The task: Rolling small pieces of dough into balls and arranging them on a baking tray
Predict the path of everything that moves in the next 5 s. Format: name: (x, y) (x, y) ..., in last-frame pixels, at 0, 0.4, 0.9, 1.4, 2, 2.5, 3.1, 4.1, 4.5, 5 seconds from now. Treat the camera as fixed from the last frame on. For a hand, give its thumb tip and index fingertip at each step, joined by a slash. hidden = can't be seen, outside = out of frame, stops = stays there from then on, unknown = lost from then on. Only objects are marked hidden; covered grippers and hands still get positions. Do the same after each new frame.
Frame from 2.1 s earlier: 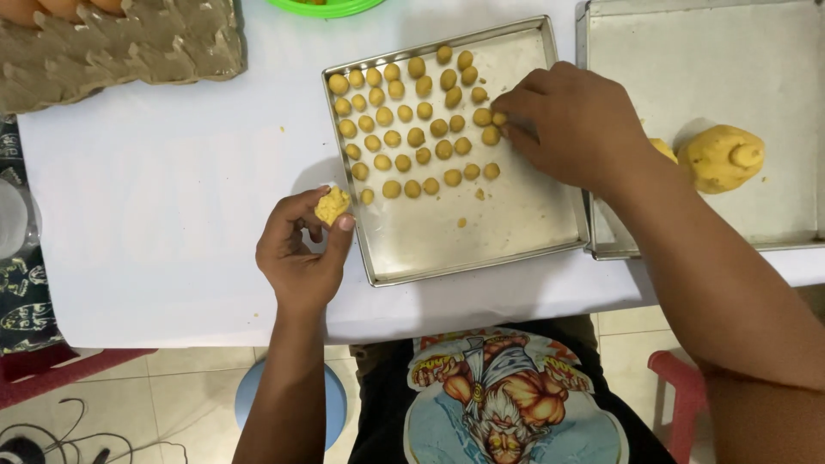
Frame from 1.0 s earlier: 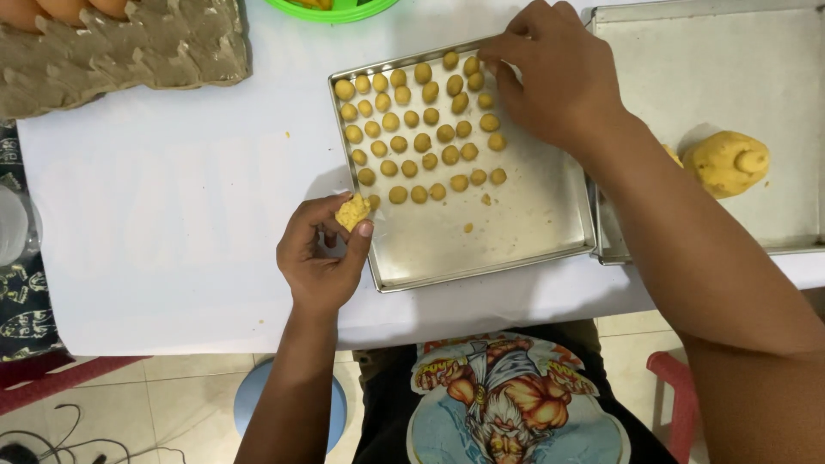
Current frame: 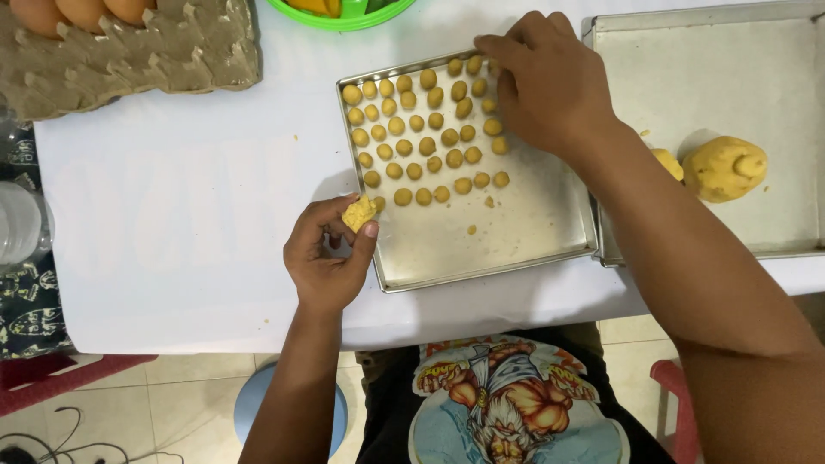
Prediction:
small rough lump of yellow dough: (360, 213) (360, 213) (361, 213) (378, 216) (467, 235) (472, 237) (487, 255) (475, 252) stops
left hand: (370, 221)/(354, 202) (372, 222)/(353, 202) (374, 223)/(358, 202) (393, 228)/(376, 204) (474, 254)/(467, 223) (478, 256)/(473, 225) (502, 255)/(494, 225) (340, 87)/(433, 32) (362, 86)/(458, 45) (333, 92)/(419, 38)
right hand: (510, 70)/(483, 42) (514, 82)/(487, 71) (520, 220)/(495, 195) (478, 243)/(479, 231) (497, 237)/(486, 224) (496, 245)/(492, 241) (525, 205)/(510, 197) (436, 232)/(399, 167) (441, 216)/(406, 158) (440, 217)/(402, 173)

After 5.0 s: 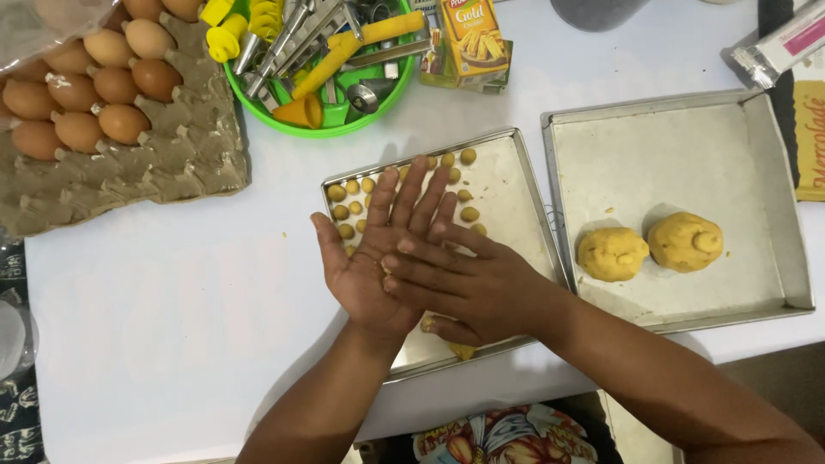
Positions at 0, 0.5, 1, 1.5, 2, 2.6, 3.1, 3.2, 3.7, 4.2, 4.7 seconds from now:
left hand: (316, 216)/(392, 170) (297, 217)/(364, 170) (292, 220)/(364, 161) (330, 213)/(416, 173) (305, 214)/(389, 162) (289, 216)/(365, 155) (307, 215)/(391, 162) (329, 219)/(423, 175) (328, 208)/(410, 169) (330, 204)/(426, 167) (345, 210)/(443, 182)
right hand: (424, 322)/(385, 284) (430, 289)/(403, 245) (422, 342)/(379, 293) (419, 328)/(376, 275) (429, 306)/(398, 250) (426, 339)/(383, 299) (420, 346)/(376, 310) (420, 322)/(382, 278) (420, 308)/(384, 260) (425, 301)/(390, 257) (437, 296)/(400, 247)

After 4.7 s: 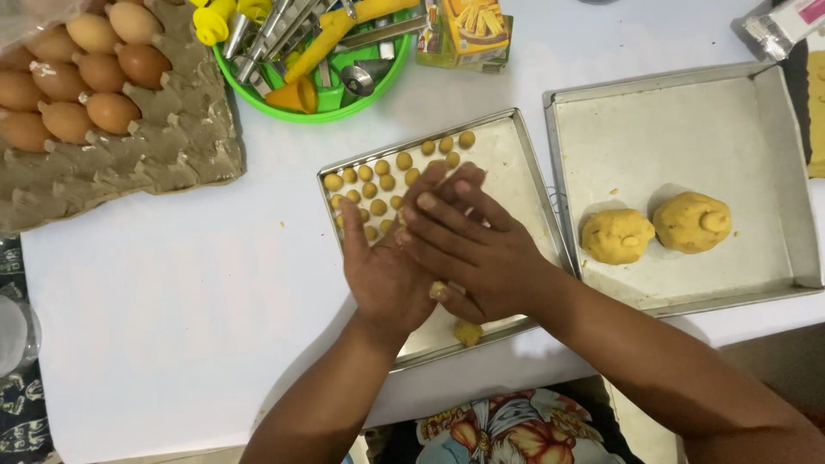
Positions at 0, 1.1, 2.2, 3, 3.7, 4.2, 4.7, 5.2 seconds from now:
left hand: (344, 199)/(443, 169) (314, 199)/(393, 149) (345, 202)/(438, 170) (309, 201)/(388, 152) (308, 203)/(384, 157) (307, 203)/(382, 159) (307, 206)/(381, 161) (312, 205)/(388, 161)
right hand: (439, 286)/(401, 237) (425, 335)/(382, 298) (433, 284)/(400, 232) (429, 319)/(388, 279) (429, 310)/(389, 276) (429, 298)/(392, 264) (430, 283)/(396, 254) (430, 271)/(410, 258)

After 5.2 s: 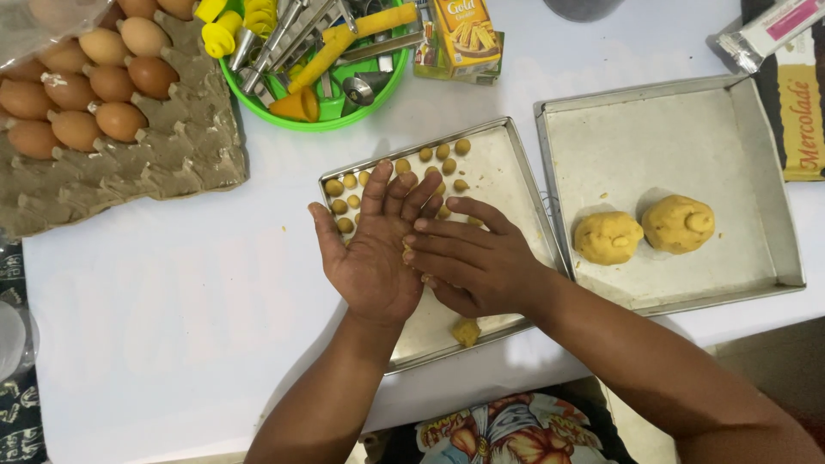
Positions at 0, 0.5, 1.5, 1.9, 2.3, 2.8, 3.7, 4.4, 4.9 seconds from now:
small yellow dough ball: (409, 255) (412, 255) (420, 254) (420, 253) (421, 250) stops
right hand: (428, 271)/(409, 258) (426, 268)/(412, 259) (436, 250)/(423, 251) (432, 254)/(424, 250) (435, 245)/(425, 244) (434, 244)/(426, 243) stops

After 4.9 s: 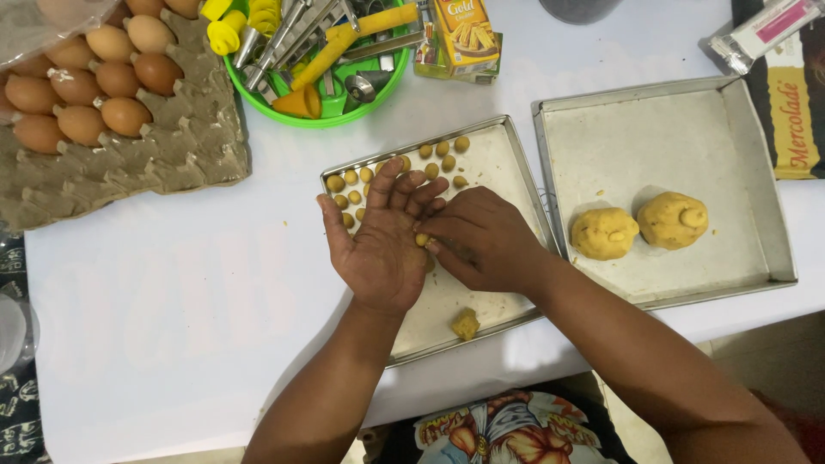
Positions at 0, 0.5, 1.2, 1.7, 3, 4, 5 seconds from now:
small yellow dough ball: (421, 238) (422, 238) (422, 239) (425, 235) (456, 191) (484, 180) (470, 146)
left hand: (321, 200)/(400, 163) (322, 199)/(401, 165) (325, 199)/(403, 166) (319, 205)/(397, 167) (307, 216)/(379, 170) (295, 215)/(368, 168) (292, 213)/(363, 166)
right hand: (431, 243)/(423, 231) (430, 242)/(422, 231) (430, 244)/(421, 230) (434, 239)/(429, 227) (460, 199)/(464, 186) (494, 177)/(488, 169) (483, 145)/(473, 135)

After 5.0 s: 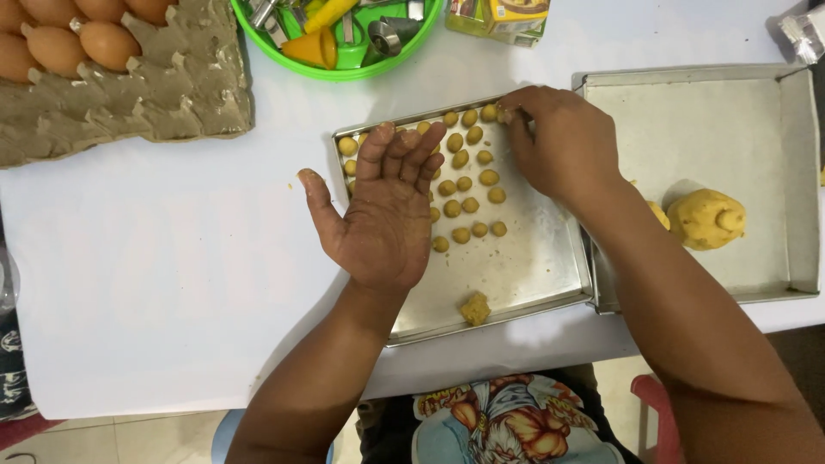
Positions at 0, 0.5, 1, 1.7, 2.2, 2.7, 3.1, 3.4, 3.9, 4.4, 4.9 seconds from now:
small rough lump of yellow dough: (474, 308) (474, 308) (474, 308) hidden hidden hidden hidden hidden (487, 305) (487, 296) (481, 250)
left hand: (306, 178)/(392, 131) (307, 176)/(394, 130) (314, 170)/(401, 127) (294, 184)/(376, 134) (294, 182)/(377, 132) (299, 179)/(385, 132) (305, 178)/(393, 133) (316, 171)/(403, 133) (340, 164)/(422, 137) (362, 169)/(438, 146) (394, 184)/(462, 158)
right hand: (516, 117)/(505, 104) (521, 119)/(508, 102) (410, 251)/(384, 215) (432, 294)/(420, 285) (431, 306)/(429, 294) (454, 306)/(449, 292) (457, 311)/(451, 293) (466, 318)/(459, 293) (482, 321)/(474, 299) (483, 307)/(480, 289) (480, 261)/(483, 235)

